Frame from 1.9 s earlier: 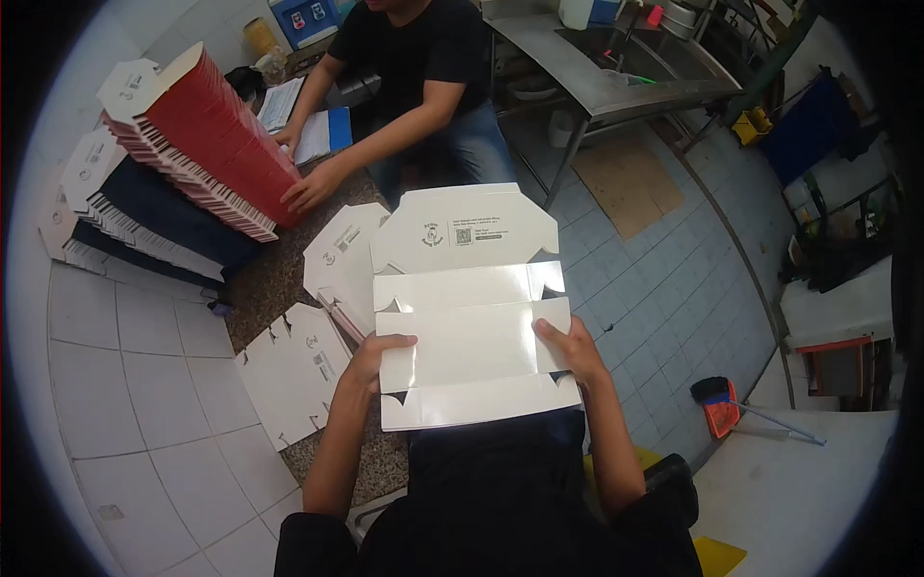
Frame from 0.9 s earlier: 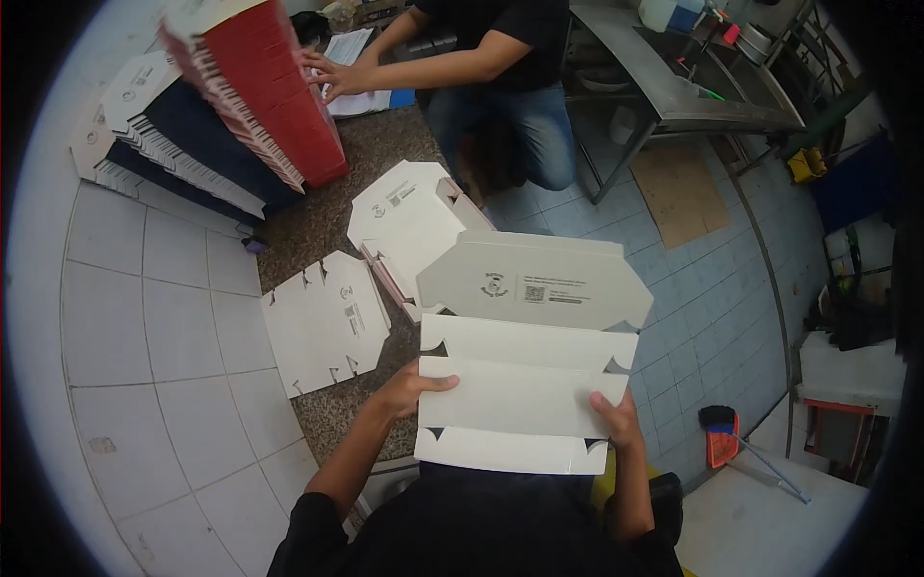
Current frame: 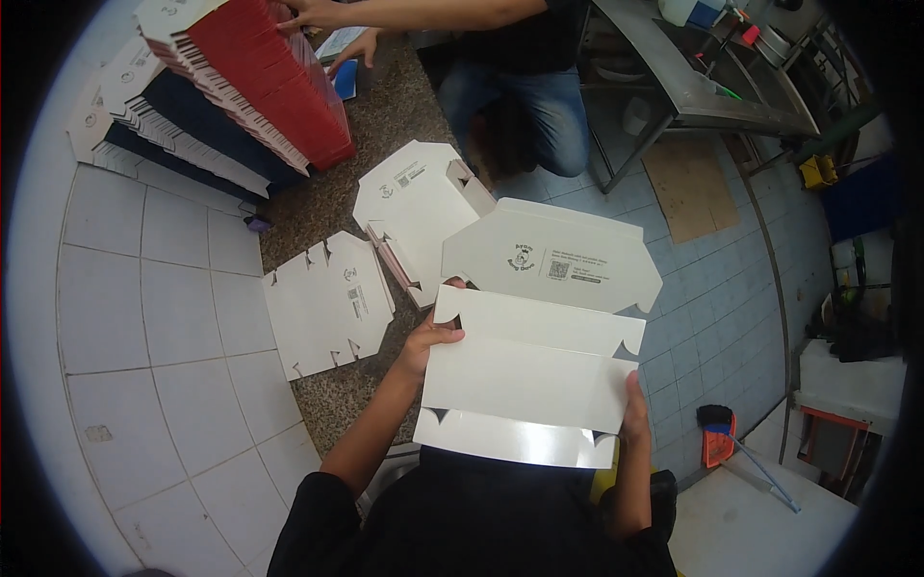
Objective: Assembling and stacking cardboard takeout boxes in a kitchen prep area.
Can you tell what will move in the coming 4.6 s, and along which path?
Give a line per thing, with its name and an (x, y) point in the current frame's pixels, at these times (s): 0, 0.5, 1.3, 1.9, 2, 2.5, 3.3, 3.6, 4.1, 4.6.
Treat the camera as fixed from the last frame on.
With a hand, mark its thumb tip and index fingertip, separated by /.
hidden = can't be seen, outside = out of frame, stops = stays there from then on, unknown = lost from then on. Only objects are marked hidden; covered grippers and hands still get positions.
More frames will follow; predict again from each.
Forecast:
bundle of red and white box blanks: (537, 338) (544, 347) (537, 349) (557, 278) (530, 302) (535, 322) (556, 309) (555, 314) (536, 306) (542, 345)
left hand: (457, 331)/(464, 283) (471, 344)/(480, 296) (467, 294)/(488, 295) (510, 245)/(508, 223) (513, 289)/(519, 259) (433, 319)/(469, 289) (513, 304)/(527, 307) (525, 319)/(548, 314) (488, 322)/(515, 297) (468, 315)/(510, 279)
right hand: (629, 369)/(604, 362) (629, 329)/(616, 322) (611, 336)/(603, 331) (624, 297)/(616, 304) (570, 333)/(565, 338) (613, 305)/(600, 302) (618, 278)/(612, 280) (601, 263)/(602, 261) (592, 271)/(595, 262) (619, 346)/(604, 325)

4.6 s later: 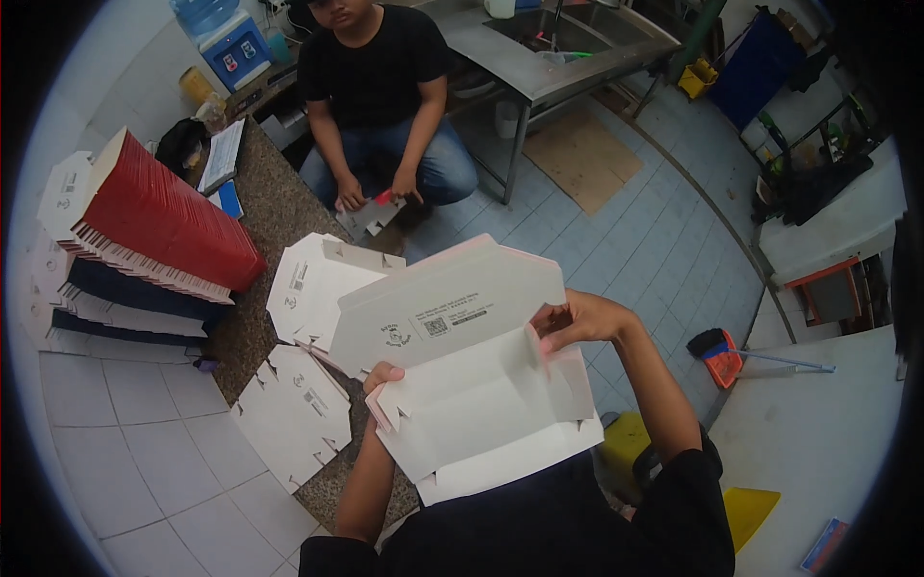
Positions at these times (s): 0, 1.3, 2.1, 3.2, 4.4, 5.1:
bundle of red and white box blanks: (469, 375) (440, 342) (442, 347) (443, 343) (406, 293) (462, 323)
left hand: (393, 377)/(420, 330) (370, 299)/(395, 292) (387, 418)/(398, 411) (408, 409)/(415, 402) (407, 360)/(408, 349) (432, 368)/(417, 366)
right hand: (539, 345)/(519, 332) (536, 398)/(521, 375) (527, 376)/(522, 375) (526, 373)/(516, 377) (459, 391)/(457, 388) (493, 389)/(488, 394)

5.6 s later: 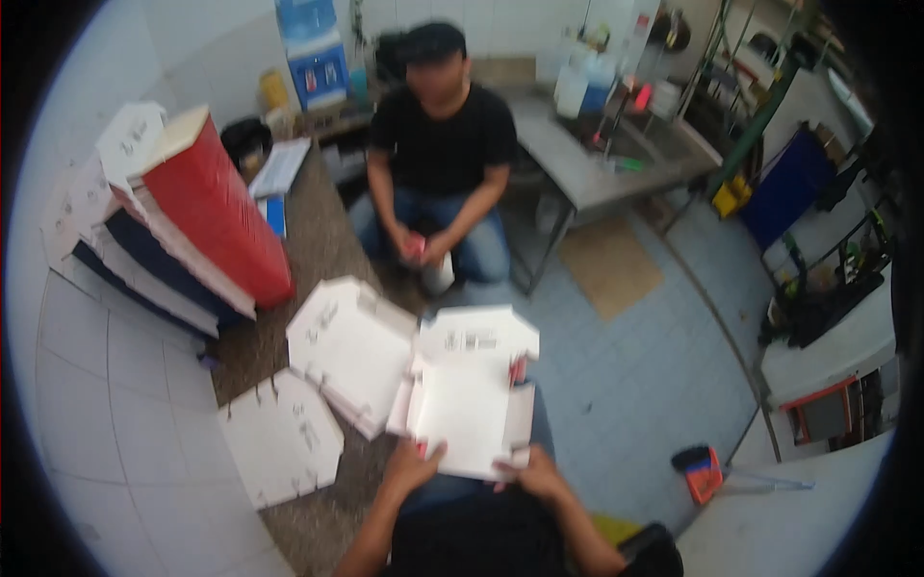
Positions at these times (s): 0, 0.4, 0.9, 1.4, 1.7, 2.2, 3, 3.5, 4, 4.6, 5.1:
bundle of red and white box blanks: (465, 394) (450, 380) (443, 376) (438, 376) (446, 387) (464, 397) (368, 354) (358, 351) stops
left hand: (443, 449)/(420, 433) (442, 466)/(432, 439) (448, 474)/(431, 450) (446, 473)/(434, 450) (429, 464)/(427, 451) (412, 454)/(412, 450) (380, 425)/(379, 426) (265, 470)/(243, 465) (273, 474)/(244, 472) stops
right hand: (497, 462)/(493, 462) (509, 433)/(509, 426) (499, 425)/(503, 410) (472, 414)/(503, 412) (508, 434)/(511, 427) (513, 461)/(508, 458) (440, 360)/(444, 346) (343, 451)/(339, 439) (329, 453)/(350, 423) (322, 440)/(343, 417) (327, 443)/(342, 412)

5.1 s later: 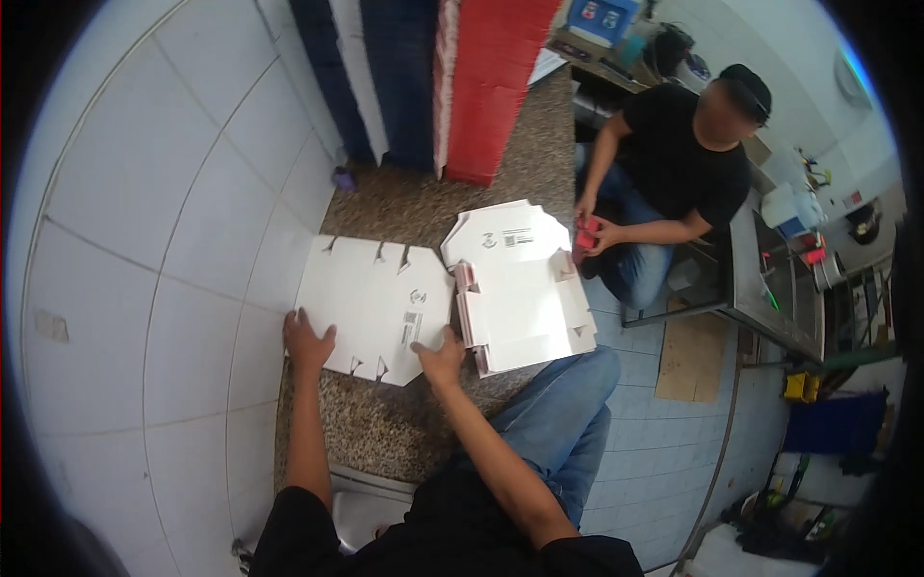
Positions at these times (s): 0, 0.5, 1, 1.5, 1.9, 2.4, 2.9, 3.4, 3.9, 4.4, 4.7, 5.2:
bundle of red and white box blanks: (375, 309) (371, 311) (371, 311) (371, 311) (370, 312) (369, 310) (369, 311) (371, 311) (370, 312) (370, 310) (387, 327) (522, 382)
right hand: (412, 347)/(445, 326) (409, 354)/(442, 327) (414, 350)/(442, 324) (413, 350)/(445, 325) (416, 349)/(447, 325) (416, 347)/(447, 320) (416, 350)/(448, 323) (419, 346)/(446, 320) (419, 348)/(443, 323) (413, 321)/(419, 313) (437, 351)/(437, 336) (577, 450)/(581, 429)

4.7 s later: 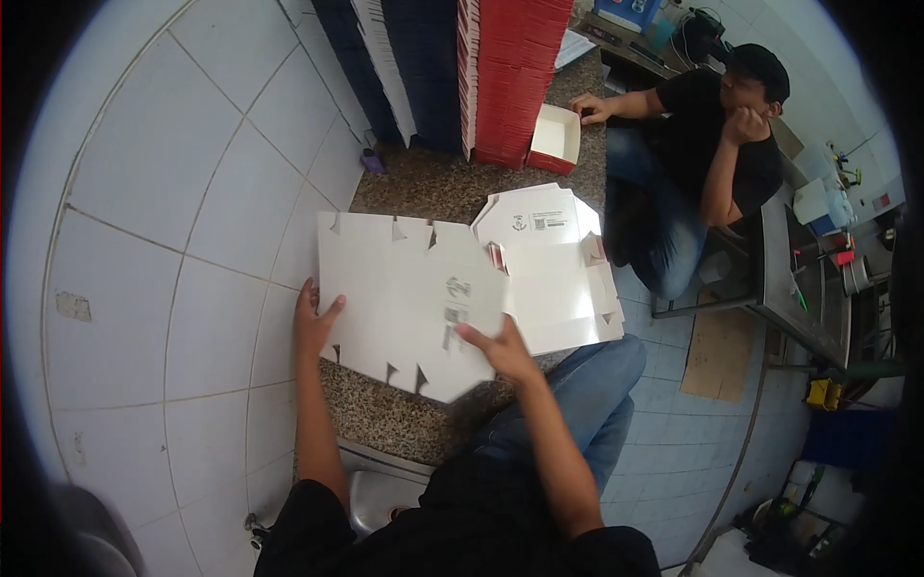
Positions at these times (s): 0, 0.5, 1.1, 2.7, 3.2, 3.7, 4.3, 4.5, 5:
bundle of red and white box blanks: (411, 303) (545, 364) (550, 409) (631, 415) (585, 378) (600, 446) (644, 419) (636, 421) (574, 409)
left hand: (341, 299)/(324, 282) (482, 321)/(480, 307) (525, 329)/(543, 345) (630, 370)/(639, 360) (607, 339)/(612, 352) (619, 362)/(629, 375) (629, 342)/(632, 340) (613, 385)/(617, 363) (536, 397)/(538, 380)
right hand: (461, 328)/(463, 314) (597, 440)/(602, 418) (551, 471)/(552, 441) (614, 479)/(615, 467) (634, 454)/(631, 434) (581, 452)/(598, 432) (709, 454)/(704, 438) (707, 432)/(705, 414) (603, 452)/(597, 448)

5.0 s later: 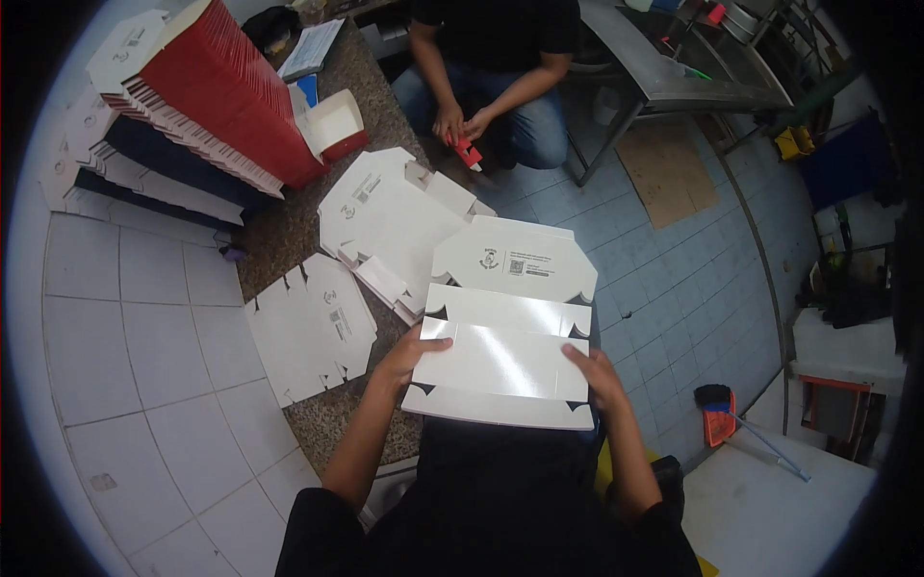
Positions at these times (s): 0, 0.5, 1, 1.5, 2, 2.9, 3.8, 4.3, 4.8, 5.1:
bundle of red and white box blanks: (507, 326) (517, 299) (485, 291) (406, 270) (377, 307) (601, 314) (588, 283) (508, 262) (488, 289) (521, 276)
left hand: (454, 341)/(457, 323) (454, 322)/(452, 301) (451, 270)/(458, 257) (439, 252)/(466, 243) (425, 259)/(433, 287) (574, 414)/(572, 323) (562, 394)/(551, 325) (443, 285)/(455, 278) (438, 291)/(448, 274) (445, 292)/(448, 276)
right hand: (565, 347)/(569, 344) (569, 348)/(574, 332) (526, 362)/(531, 353) (467, 393)/(464, 354) (468, 407)/(453, 376) (559, 313)/(569, 295) (566, 290)/(583, 276) (555, 345)/(567, 309) (518, 374)/(539, 327) (578, 333)/(579, 318)

